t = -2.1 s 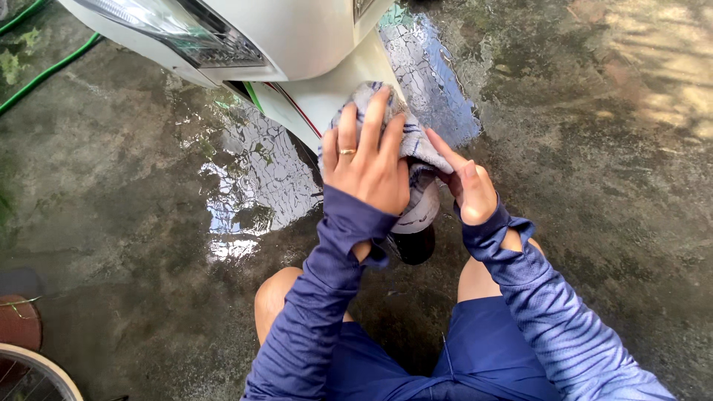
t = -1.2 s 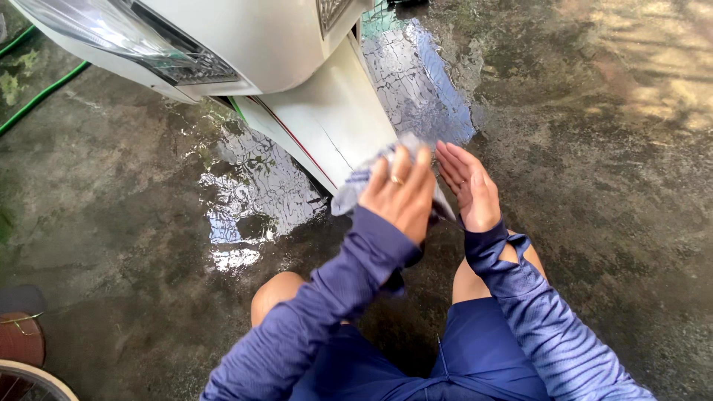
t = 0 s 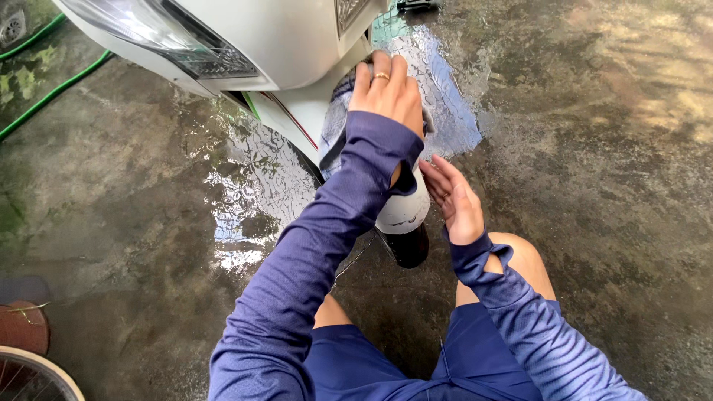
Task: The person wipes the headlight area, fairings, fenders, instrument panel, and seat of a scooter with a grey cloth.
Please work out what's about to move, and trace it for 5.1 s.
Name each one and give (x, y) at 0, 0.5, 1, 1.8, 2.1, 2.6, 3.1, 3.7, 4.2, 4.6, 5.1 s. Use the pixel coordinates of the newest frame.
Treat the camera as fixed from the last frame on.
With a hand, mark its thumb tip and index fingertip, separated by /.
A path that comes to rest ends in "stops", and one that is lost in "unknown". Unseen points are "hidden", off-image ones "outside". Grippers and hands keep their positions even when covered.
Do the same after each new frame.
grey striped cloth: (365, 115) (374, 135) (368, 155) (366, 160) (327, 138) (301, 123) (344, 148) (365, 132) (375, 139) (377, 161) (372, 162)
left hand: (403, 99)/(399, 94) (398, 134)/(399, 117) (366, 165)/(366, 133) (360, 175)/(360, 142) (309, 151)/(295, 114) (287, 138)/(262, 99) (329, 158)/(323, 121) (378, 124)/(384, 94) (398, 128)/(402, 108) (418, 163)/(422, 153) (428, 162)/(424, 151)
right hand: (459, 185)/(435, 160) (480, 167)/(454, 140) (415, 206)/(418, 147) (404, 219)/(416, 144) (407, 217)/(413, 146) (402, 212)/(416, 145) (405, 215)/(415, 144) (428, 190)/(418, 144) (461, 169)/(438, 134) (472, 169)/(452, 135) (467, 174)/(447, 146)

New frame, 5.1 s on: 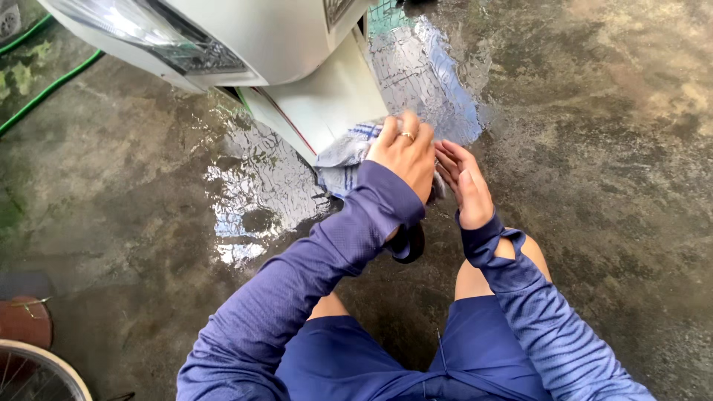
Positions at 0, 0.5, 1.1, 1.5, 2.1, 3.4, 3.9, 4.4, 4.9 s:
grey striped cloth: (370, 159) (373, 179) (371, 148) outside outside outside outside outside outside
left hand: (426, 160)/(423, 148) (421, 182)/(428, 173) (375, 152)/(392, 139) (324, 1)/outside outside outside outside outside outside
right hand: (466, 172)/(446, 142) (464, 176)/(446, 144) (454, 172)/(441, 137) (488, 138)/(466, 111) outside outside outside outside outside

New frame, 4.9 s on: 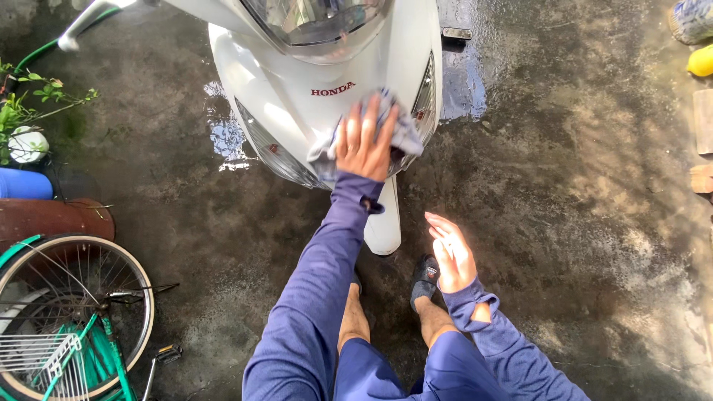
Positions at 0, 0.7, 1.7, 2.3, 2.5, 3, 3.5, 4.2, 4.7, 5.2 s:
grey striped cloth: (370, 134) (386, 101) (395, 129) (402, 125) (405, 123) (389, 163) (376, 150) (354, 165) (316, 112) (284, 109)
left hand: (376, 130)/(396, 105) (395, 89)/(423, 59) (432, 133)/(448, 120) (437, 123)/(446, 119) (433, 117)/(443, 113) (428, 167)/(434, 159) (382, 148)/(397, 135) (346, 171)/(352, 151) (303, 124)/(299, 90) (279, 130)/(245, 88)
right hand: (436, 243)/(430, 221) (448, 251)/(439, 228) (460, 261)/(456, 235) (469, 262)/(466, 236) (469, 260)/(465, 233) (462, 267)/(458, 238) (447, 262)/(442, 233) (434, 244)/(428, 216) (422, 234)/(417, 208) (420, 238)/(413, 215)

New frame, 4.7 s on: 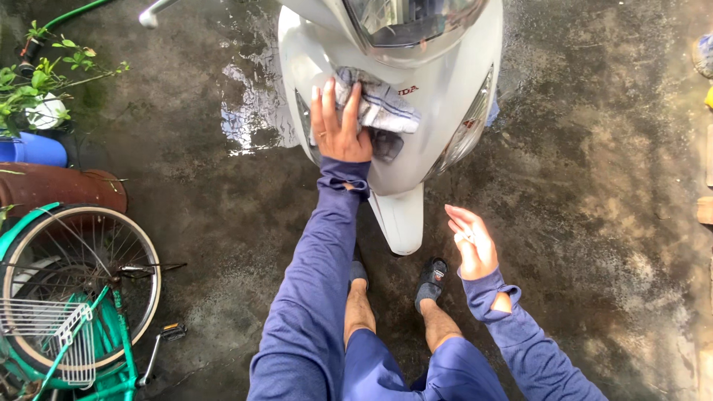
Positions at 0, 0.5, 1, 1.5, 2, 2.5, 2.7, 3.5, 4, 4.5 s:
grey striped cloth: (371, 108) (339, 101) (349, 149) (342, 151) (361, 137) (388, 182) (390, 134) (417, 18) (406, 50) (405, 29)
left hand: (356, 118)/(359, 84) (329, 122)/(306, 77) (343, 167)/(327, 129) (339, 168)/(319, 135) (355, 154)/(342, 116) (378, 194)/(393, 170) (380, 162)/(394, 128) (427, 36)/outside (405, 65)/(413, 26) (393, 51)/outside
right hand: (457, 236)/(453, 210) (455, 240)/(449, 216) (444, 247)/(439, 221) (450, 249)/(444, 222) (464, 249)/(458, 220) (500, 252)/(485, 224) (522, 241)/(506, 213) (538, 144)/(522, 116) (512, 138)/(496, 109) (512, 133)/(499, 101)

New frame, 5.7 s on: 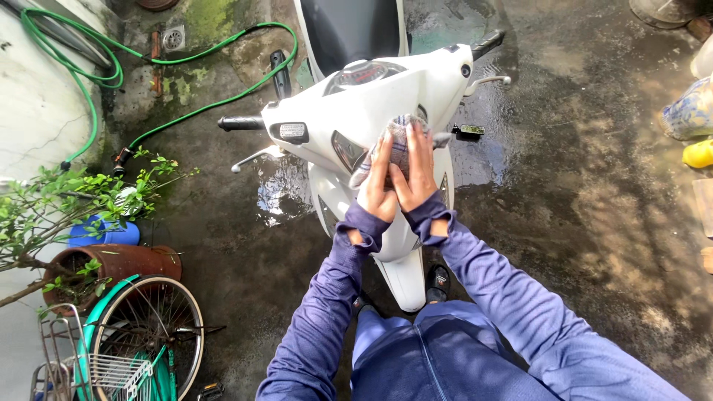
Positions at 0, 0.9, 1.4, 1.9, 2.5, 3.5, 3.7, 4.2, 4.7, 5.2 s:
grey striped cloth: (397, 147) (401, 136) (403, 142) (408, 149) (406, 133) (383, 134) (366, 107) (393, 140) (422, 125) (435, 115)
left hand: (389, 194)/(391, 139) (354, 157)/(348, 126) (353, 157)/(347, 127) (353, 157)/(345, 126) (353, 157)/(346, 127) (344, 171)/(336, 143) (342, 174)/(337, 146) (343, 175)/(338, 145) (338, 176)/(333, 145) (338, 176)/(330, 144)
right hand: (391, 162)/(407, 125) (375, 147)/(390, 112) (383, 154)/(397, 118) (395, 157)/(407, 124) (389, 134)/(399, 101) (357, 164)/(342, 136) (337, 142)/(321, 113) (375, 152)/(383, 119) (420, 119)/(433, 88) (429, 110)/(440, 80)

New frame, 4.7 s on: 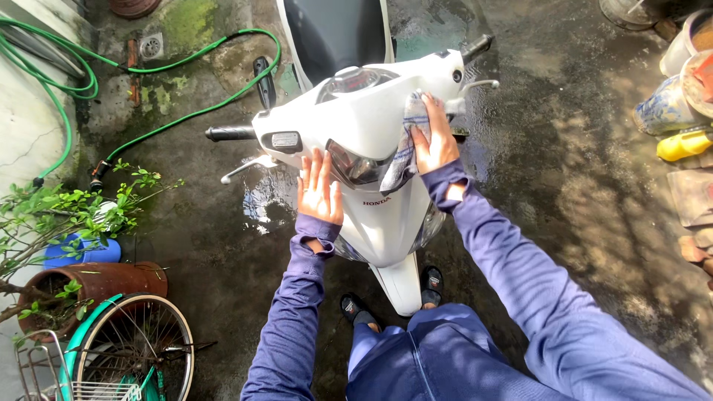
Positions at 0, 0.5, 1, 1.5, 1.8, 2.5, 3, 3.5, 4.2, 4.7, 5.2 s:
grey striped cloth: (417, 131) (428, 121) (436, 110) (437, 107) (427, 126) (394, 123) (377, 125) (370, 166) (338, 155) (340, 169) (331, 177)
left hand: (334, 184)/(327, 153) (334, 184)/(325, 153) (334, 186)/(325, 153) (338, 183)/(327, 153) (339, 182)/(329, 152) (340, 185)/(327, 153) (340, 187)/(331, 154) (342, 190)/(330, 158) (256, 172)/(241, 141) (253, 169)/(247, 140) (247, 166)/(246, 140)
right hand: (414, 125)/(426, 95) (423, 115)/(432, 86) (435, 99)/(445, 73) (433, 90)/(444, 65) (421, 109)/(431, 83) (376, 118)/(383, 86) (348, 130)/(353, 99) (346, 171)/(347, 149) (311, 157)/(306, 134) (315, 175)/(311, 151) (306, 189)/(303, 170)

